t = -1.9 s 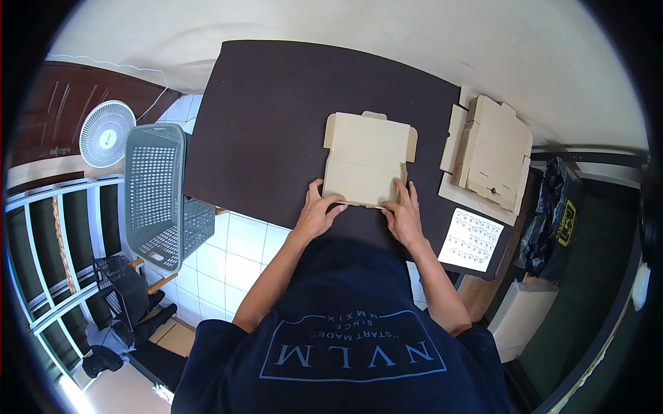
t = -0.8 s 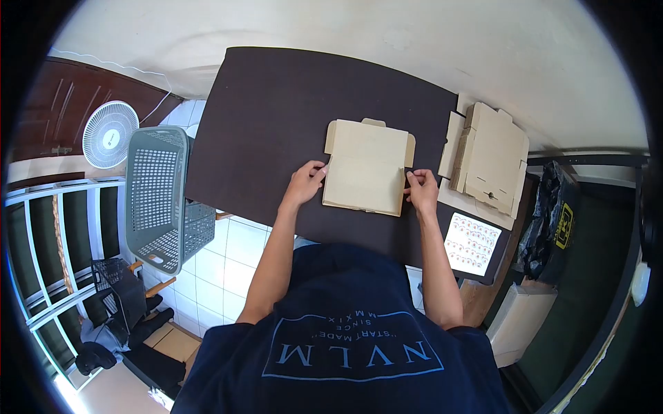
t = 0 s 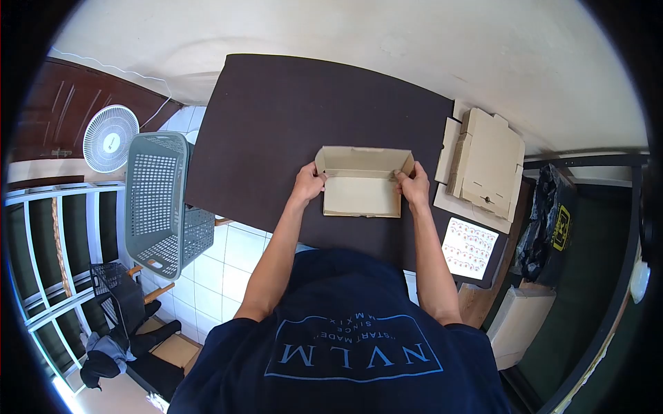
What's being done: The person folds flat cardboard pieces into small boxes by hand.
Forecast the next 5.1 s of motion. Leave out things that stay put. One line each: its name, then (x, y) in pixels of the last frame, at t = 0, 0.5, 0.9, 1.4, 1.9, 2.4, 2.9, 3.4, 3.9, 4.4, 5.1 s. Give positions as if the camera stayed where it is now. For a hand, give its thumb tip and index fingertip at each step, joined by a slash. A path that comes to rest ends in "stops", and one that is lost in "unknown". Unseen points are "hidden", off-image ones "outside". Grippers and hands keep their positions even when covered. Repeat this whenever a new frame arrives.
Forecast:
brown cardboard folding box: (363, 181) (363, 196) (368, 166) (382, 85) (354, 73) stops
brown cardboard folding box: (493, 162) (493, 162) (493, 162) (493, 162) (493, 162) (493, 162) (488, 164) (501, 160) (395, 165) (350, 176) (349, 177)
left hand: (327, 172)/(329, 167) (326, 182)/(327, 175) (332, 157)/(331, 144) (354, 74)/(349, 65) (328, 66)/(322, 59) (304, 106)/(300, 98) (298, 165)/(296, 153) (329, 180)/(331, 168) (334, 171)/(340, 166) (319, 197)/(317, 183) (321, 204)/(319, 177)
right hand: (396, 173)/(402, 171) (402, 190)/(408, 187) (402, 166)/(410, 161) (410, 91)/(414, 94) (386, 80)/(390, 80) (497, 148)/(503, 151) (516, 191)/(520, 195) (530, 190)/(531, 185) (438, 195)/(443, 188) (380, 201)/(386, 191) (382, 205)/(386, 176)

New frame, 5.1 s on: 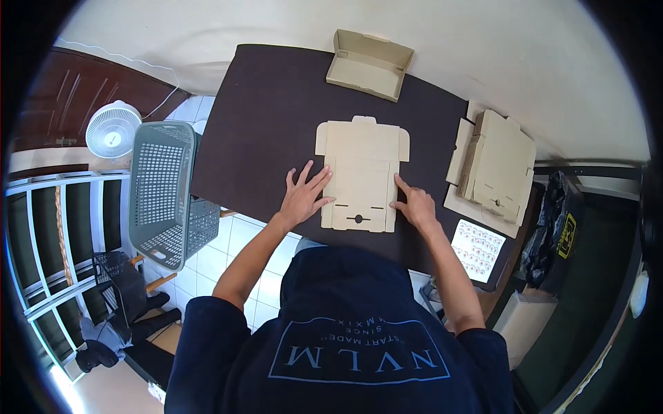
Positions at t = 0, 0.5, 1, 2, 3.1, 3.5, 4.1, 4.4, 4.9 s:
left hand: (331, 200)/(330, 173) (329, 217)/(331, 173) (330, 220)/(330, 173) (323, 218)/(324, 209) (320, 186)/(320, 163) (320, 185)/(325, 167) (304, 216)/(314, 203) (315, 211)/(318, 203) (317, 199)/(300, 179)
right hand: (393, 203)/(398, 175) (393, 210)/(397, 172) (393, 212)/(402, 167) (393, 218)/(398, 207) (408, 194)/(412, 181) (408, 201)/(408, 189) (404, 236)/(401, 224) (404, 220)/(407, 220) (399, 213)/(409, 204)

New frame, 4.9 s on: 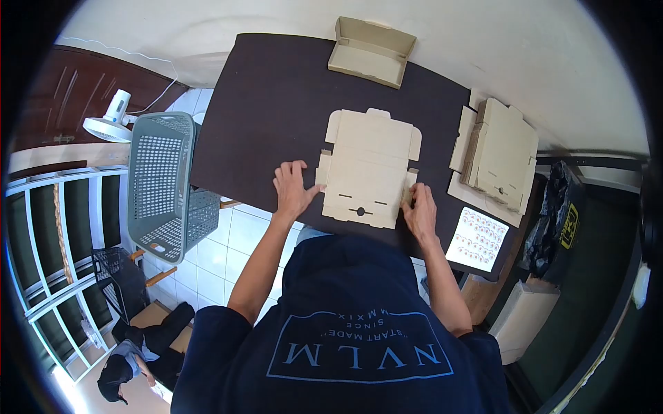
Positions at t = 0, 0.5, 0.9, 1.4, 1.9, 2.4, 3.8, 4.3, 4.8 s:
brown cardboard folding box: (370, 169) (370, 169) (371, 165) (370, 163) (369, 164) (371, 159) (370, 166) (370, 166) (368, 186)
left hand: (320, 186)/(303, 165) (334, 220)/(332, 205) (345, 215)/(337, 205) (346, 211)/(337, 192) (334, 210)/(333, 194) (347, 194)/(340, 176) (340, 153)/(336, 148) (339, 143)/(332, 140) (328, 189)/(338, 168)
right hand: (404, 200)/(413, 191) (389, 230)/(395, 211) (382, 219)/(392, 210) (382, 217)/(400, 198) (393, 221)/(403, 209) (391, 199)/(398, 183) (406, 162)/(417, 158) (408, 155)/(411, 155) (413, 202)/(401, 177)

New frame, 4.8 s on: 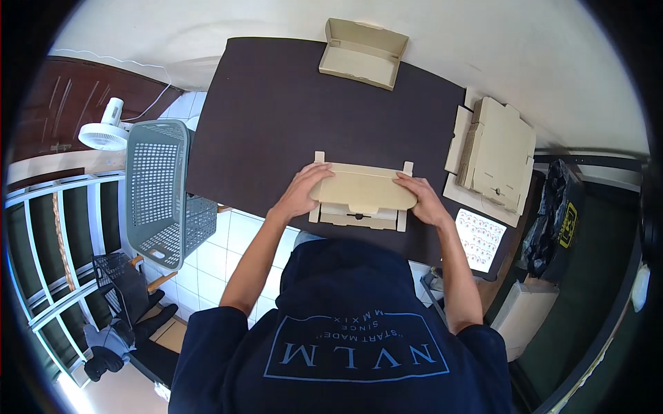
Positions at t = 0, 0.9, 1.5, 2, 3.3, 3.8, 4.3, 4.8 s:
brown cardboard folding box: (362, 190) (358, 193) (361, 193) (361, 187) (362, 193) (362, 194) (364, 182) (363, 170)
left hand: (321, 195)/(330, 173) (332, 219)/(335, 178) (344, 200)/(342, 164) (350, 170)/(348, 152) (326, 169)/(327, 173) (325, 171)/(332, 173) (327, 139)/(318, 126) (360, 134)/(363, 116)
right hand: (407, 205)/(395, 180) (361, 196)/(374, 171) (380, 194)/(386, 163) (380, 161)/(380, 147) (403, 177)/(405, 182) (403, 179)/(397, 183) (419, 146)/(406, 151) (403, 138)/(405, 139)

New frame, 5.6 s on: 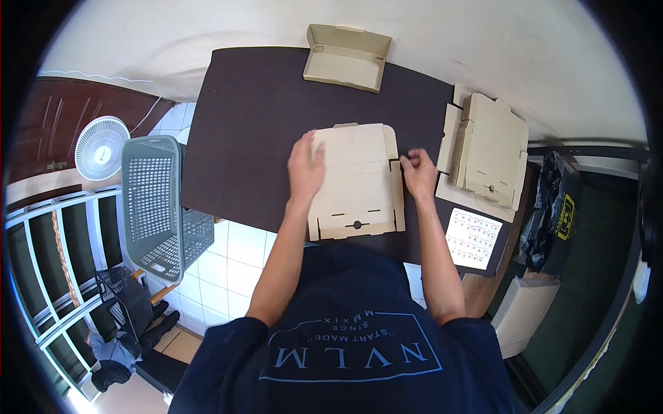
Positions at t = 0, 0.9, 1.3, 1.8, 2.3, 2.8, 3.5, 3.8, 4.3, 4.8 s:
left hand: (321, 146)/(312, 131) (304, 214)/(307, 208) (320, 212)/(322, 206) (327, 208)/(321, 208) (330, 206)/(321, 210) (332, 212)/(326, 206) (333, 213)/(328, 210) (328, 218)/(319, 208) (317, 172)/(310, 166) (314, 162)/(308, 160)
right hand: (404, 158)/(412, 152) (404, 212)/(400, 206) (392, 210)/(390, 208) (382, 215)/(385, 211) (371, 211)/(382, 209) (370, 225)/(371, 214) (369, 222)/(365, 215) (377, 210)/(377, 203) (386, 173)/(400, 171) (391, 168)/(393, 173)

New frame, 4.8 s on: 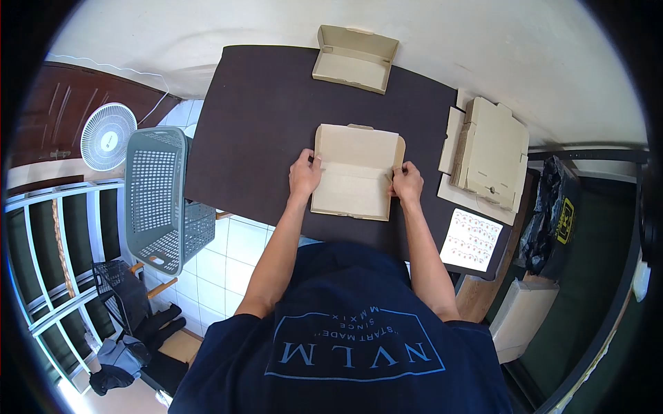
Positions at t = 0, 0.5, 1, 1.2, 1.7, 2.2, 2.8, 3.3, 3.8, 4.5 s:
brown cardboard folding box: (355, 173) (356, 191) (355, 193) (359, 191) (429, 117) (428, 90) (418, 82) stops
brown cardboard folding box: (496, 152) (496, 152) (496, 152) (496, 152) (496, 152) (496, 152) (496, 152) (496, 152) (495, 155) (517, 165)
left hand: (320, 158)/(314, 156) (316, 177)/(311, 175) (317, 185)/(313, 174) (321, 180)/(320, 169) (398, 93)/(395, 88) (406, 77)/(393, 64) (386, 77)/(384, 64) (344, 118)/(341, 109) (301, 150)/(299, 142) (346, 162)/(348, 154)
right hand: (395, 167)/(396, 172) (391, 186)/(395, 185) (394, 195)/(398, 184) (397, 193)/(401, 182) (461, 120)/(464, 119) (456, 99)/(458, 103) (444, 85)/(447, 92) (504, 134)/(508, 139) (518, 179)/(525, 181) (550, 197)/(552, 195)

